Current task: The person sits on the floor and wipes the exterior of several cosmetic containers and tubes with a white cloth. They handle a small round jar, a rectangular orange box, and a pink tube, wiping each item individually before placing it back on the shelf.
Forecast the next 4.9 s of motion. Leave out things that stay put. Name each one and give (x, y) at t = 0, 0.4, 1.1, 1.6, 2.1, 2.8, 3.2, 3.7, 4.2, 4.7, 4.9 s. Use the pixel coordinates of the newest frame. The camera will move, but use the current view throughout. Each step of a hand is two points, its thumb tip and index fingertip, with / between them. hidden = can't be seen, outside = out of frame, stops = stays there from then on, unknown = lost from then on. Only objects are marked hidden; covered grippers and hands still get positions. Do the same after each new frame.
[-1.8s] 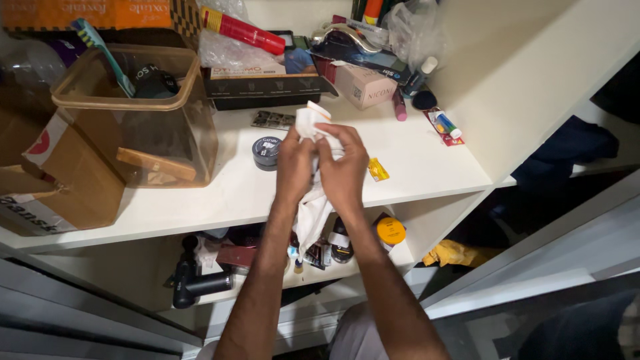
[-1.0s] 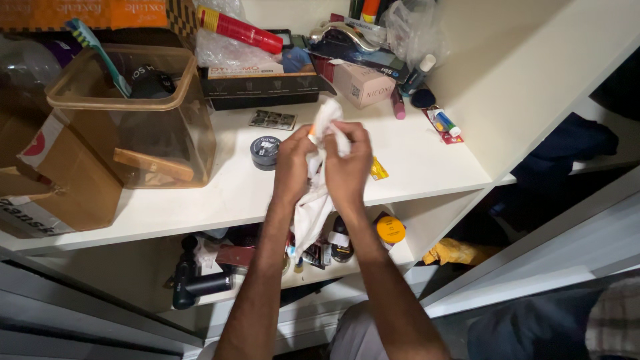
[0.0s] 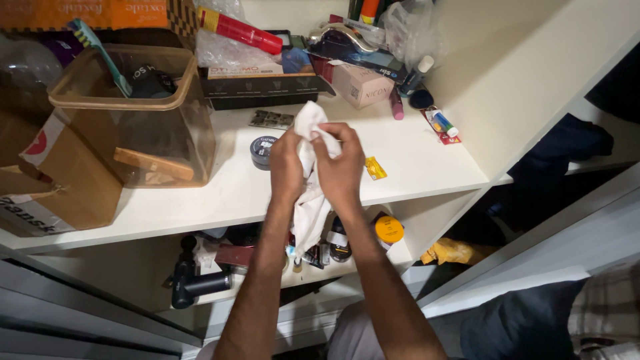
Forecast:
white cloth: (311, 196) (305, 196) (310, 198) (313, 199) (309, 206) (310, 202) (307, 209) (309, 207) (318, 200) (317, 196) (316, 188)
orange and white tube: (310, 123) (310, 119) (312, 118) (313, 117) (309, 117) (300, 129) (295, 119) (310, 121) (299, 140) (302, 118) (286, 116)
left hand: (295, 133)/(308, 134) (289, 129)/(303, 125) (283, 122)/(306, 132) (287, 121)/(309, 128) (284, 120)/(306, 134) (287, 122)/(309, 132) (288, 127)/(303, 121) (319, 141)/(313, 122) (323, 155)/(297, 114) (318, 150)/(304, 116) (313, 143)/(303, 108)
right hand: (317, 136)/(323, 129) (303, 141)/(308, 135) (309, 135)/(316, 124) (307, 139)/(311, 128) (304, 141)/(308, 129) (309, 123)/(316, 112) (306, 131)/(312, 127) (314, 134)/(313, 121) (309, 130)/(308, 119) (307, 134)/(302, 124) (308, 128)/(307, 118)

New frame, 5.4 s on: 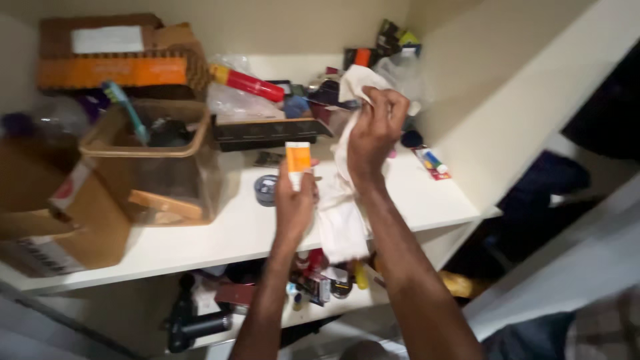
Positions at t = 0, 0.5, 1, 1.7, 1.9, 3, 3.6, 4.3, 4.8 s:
white cloth: (340, 180) (369, 178) (322, 200) stops
orange and white tube: (298, 165) (304, 168) (259, 175) (253, 191) (276, 217) hidden hidden hidden (285, 291)
small round dark jar: (266, 190) (266, 190) (266, 190) (291, 200) (310, 227) (288, 282) (284, 283) (291, 276) (287, 270)
left hand: (312, 170)/(312, 157) (305, 160)/(314, 163) (258, 171)/(261, 166) (249, 190)/(257, 183) (283, 214)/(285, 204) (277, 281)/(266, 288) (276, 277)/(252, 267) (277, 283)/(271, 275) (281, 297)/(276, 292)
right hand: (368, 104)/(368, 91) (325, 179)/(322, 169) (294, 203)/(299, 165) (285, 215)/(292, 179) (298, 248)/(301, 207) (286, 289)/(293, 281) (290, 286)/(287, 278) (289, 287)/(295, 282) (286, 296)/(281, 281)

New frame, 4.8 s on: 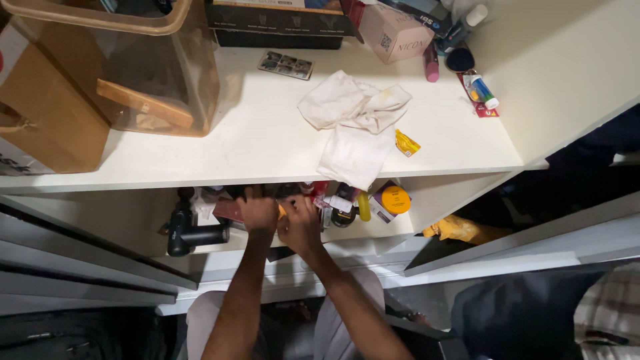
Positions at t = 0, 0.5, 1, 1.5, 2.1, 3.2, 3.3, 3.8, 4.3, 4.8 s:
white cloth: (355, 122) (355, 122) (355, 122) (354, 107) (380, 113) (345, 123) (345, 117) (326, 44) (344, 38) (318, 68)
pink-capped cosmetic tube: (431, 63) (431, 63) (431, 63) (431, 63) (436, 52) (307, 62) (309, 63) (317, 59) (327, 57) (317, 76)
left hand: (276, 216)/(271, 210) (277, 210)/(272, 189) (327, 211)/(325, 206) (351, 112)/(352, 86) (367, 99)/(353, 82) (323, 77)/(316, 62) (320, 75)/(314, 58) (315, 83)/(318, 55) (311, 86)/(319, 68) (302, 67)/(318, 90)
right hand: (283, 218)/(280, 202) (286, 225)/(287, 213) (320, 222)/(318, 219) (358, 107)/(363, 89) (435, 68)/(438, 58) (352, 116)/(362, 94) (360, 103)/(361, 89) (314, 62)/(325, 45) (329, 45)/(331, 49) (316, 76)/(311, 52)

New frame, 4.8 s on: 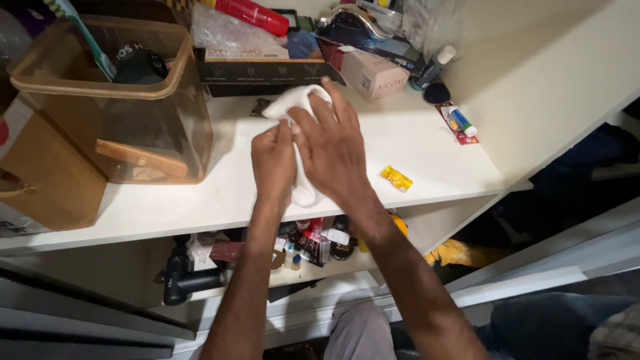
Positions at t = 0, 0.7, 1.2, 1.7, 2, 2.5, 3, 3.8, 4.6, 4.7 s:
white cloth: (300, 125) (307, 183) (319, 148) (301, 176) (290, 170) (290, 143) (301, 200) (323, 197) (323, 204) (323, 204)
pink-capped cosmetic tube: (303, 118) (291, 143) (296, 122) (290, 105) (281, 97) (283, 103) (277, 109) (286, 114) (307, 136) (308, 136)
left hand: (287, 120)/(303, 139) (272, 115)/(289, 138) (265, 112)/(287, 128) (294, 131)/(296, 118) (286, 126)/(284, 111) (287, 129)/(285, 116) (284, 127)/(287, 119) (290, 124)/(289, 115) (303, 140)/(302, 128) (304, 140)/(303, 127)
right hand: (299, 130)/(293, 110) (296, 137)/(303, 135) (350, 100)/(345, 111) (295, 128)/(296, 113) (285, 134)/(298, 99) (280, 143)/(298, 110) (297, 117)/(290, 112) (328, 108)/(337, 108) (309, 121)/(316, 138) (311, 119)/(315, 137)

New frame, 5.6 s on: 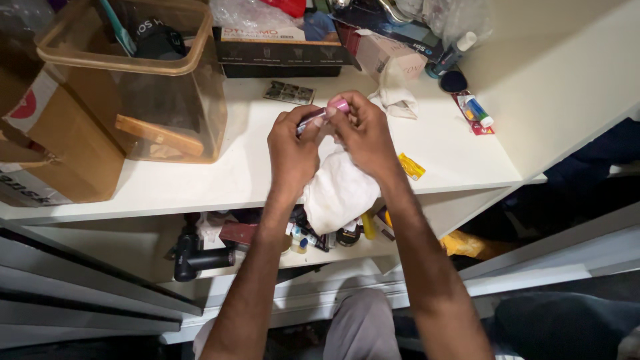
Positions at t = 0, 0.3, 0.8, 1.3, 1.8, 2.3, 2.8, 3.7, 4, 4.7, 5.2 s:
pink-capped cosmetic tube: (322, 115) (320, 117) (321, 119) (323, 118) (322, 118) (321, 117) (322, 117) (324, 121) (321, 117) (321, 118) (291, 95)
left hand: (319, 120)/(316, 109) (318, 122)/(317, 110) (319, 123)/(316, 111) (320, 123)/(318, 112) (320, 123)/(318, 111) (319, 123)/(317, 111) (320, 122)/(318, 110) (320, 125)/(318, 115) (318, 123)/(316, 113) (318, 124)/(316, 114) (285, 109)/(300, 113)
right hand: (327, 107)/(329, 109) (331, 104)/(327, 116) (333, 102)/(335, 120) (336, 105)/(335, 118) (331, 107)/(327, 114) (329, 106)/(333, 113) (332, 107)/(331, 113) (327, 114)/(329, 119) (328, 110)/(327, 115) (333, 106)/(330, 110) (325, 203)/(330, 165)

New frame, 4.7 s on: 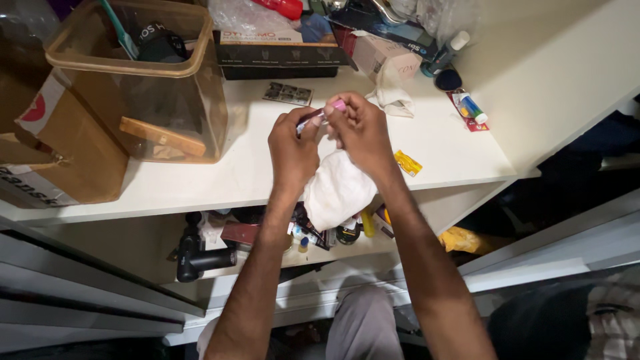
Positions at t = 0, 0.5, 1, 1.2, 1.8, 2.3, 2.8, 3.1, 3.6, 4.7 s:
white cloth: (339, 184) (338, 166) (345, 111) (321, 100) (315, 95) (314, 97) (309, 96) (317, 85) (317, 89) (351, 100)
pink-capped cosmetic tube: (320, 115) (291, 93) (314, 94) (318, 93) (331, 90) (343, 88) (340, 90) hidden hidden (334, 108)
left hand: (317, 120)/(315, 111) (285, 106)/(300, 110) (313, 118)/(312, 102) (322, 127)/(329, 109) (308, 123)/(315, 108) (300, 110)/(305, 93) (299, 111)/(308, 96) (298, 110)/(315, 107) (295, 112)/(309, 100) (330, 132)/(333, 110)
right hand: (331, 103)/(328, 107) (325, 196)/(330, 159) (365, 90)/(366, 84) (336, 91)/(325, 98) (319, 97)/(305, 98) (313, 94)/(299, 92) (317, 93)/(298, 95) (322, 78)/(306, 80) (313, 88)/(304, 83) (357, 96)/(374, 88)

